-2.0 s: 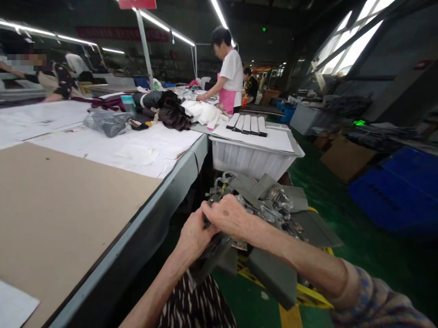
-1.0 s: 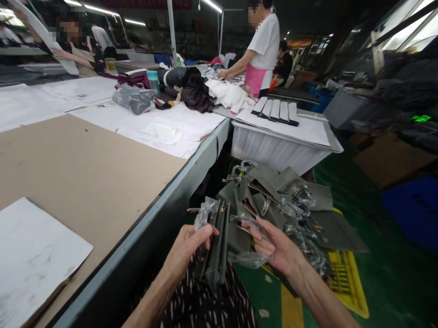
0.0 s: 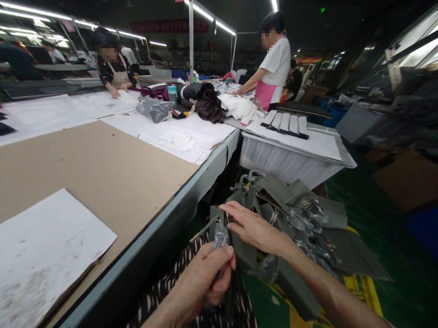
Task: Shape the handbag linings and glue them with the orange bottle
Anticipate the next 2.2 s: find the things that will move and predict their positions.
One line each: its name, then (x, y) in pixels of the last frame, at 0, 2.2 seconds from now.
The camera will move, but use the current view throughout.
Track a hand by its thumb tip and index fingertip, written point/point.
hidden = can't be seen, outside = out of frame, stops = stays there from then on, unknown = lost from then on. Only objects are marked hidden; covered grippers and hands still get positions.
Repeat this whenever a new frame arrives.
grey handbag with wrapped handles: (229, 255) (233, 213)
left hand: (229, 246)/(232, 263) (227, 211)/(229, 215)
right hand: (231, 224)/(217, 210) (296, 212)/(302, 218)

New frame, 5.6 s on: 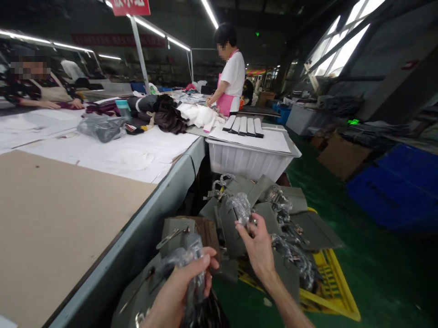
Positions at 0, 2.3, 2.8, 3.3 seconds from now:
grey handbag with wrapped handles: (164, 269) hidden hidden (178, 254)
grey handbag with wrapped handles: hidden (234, 217) (236, 212) (245, 231)

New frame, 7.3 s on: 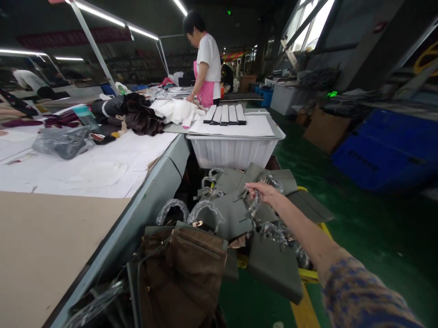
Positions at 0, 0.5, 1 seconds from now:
grey handbag with wrapped handles: (234, 217) (229, 231) (158, 278)
right hand: (245, 187)/(247, 191) (136, 280)/(132, 237) outside

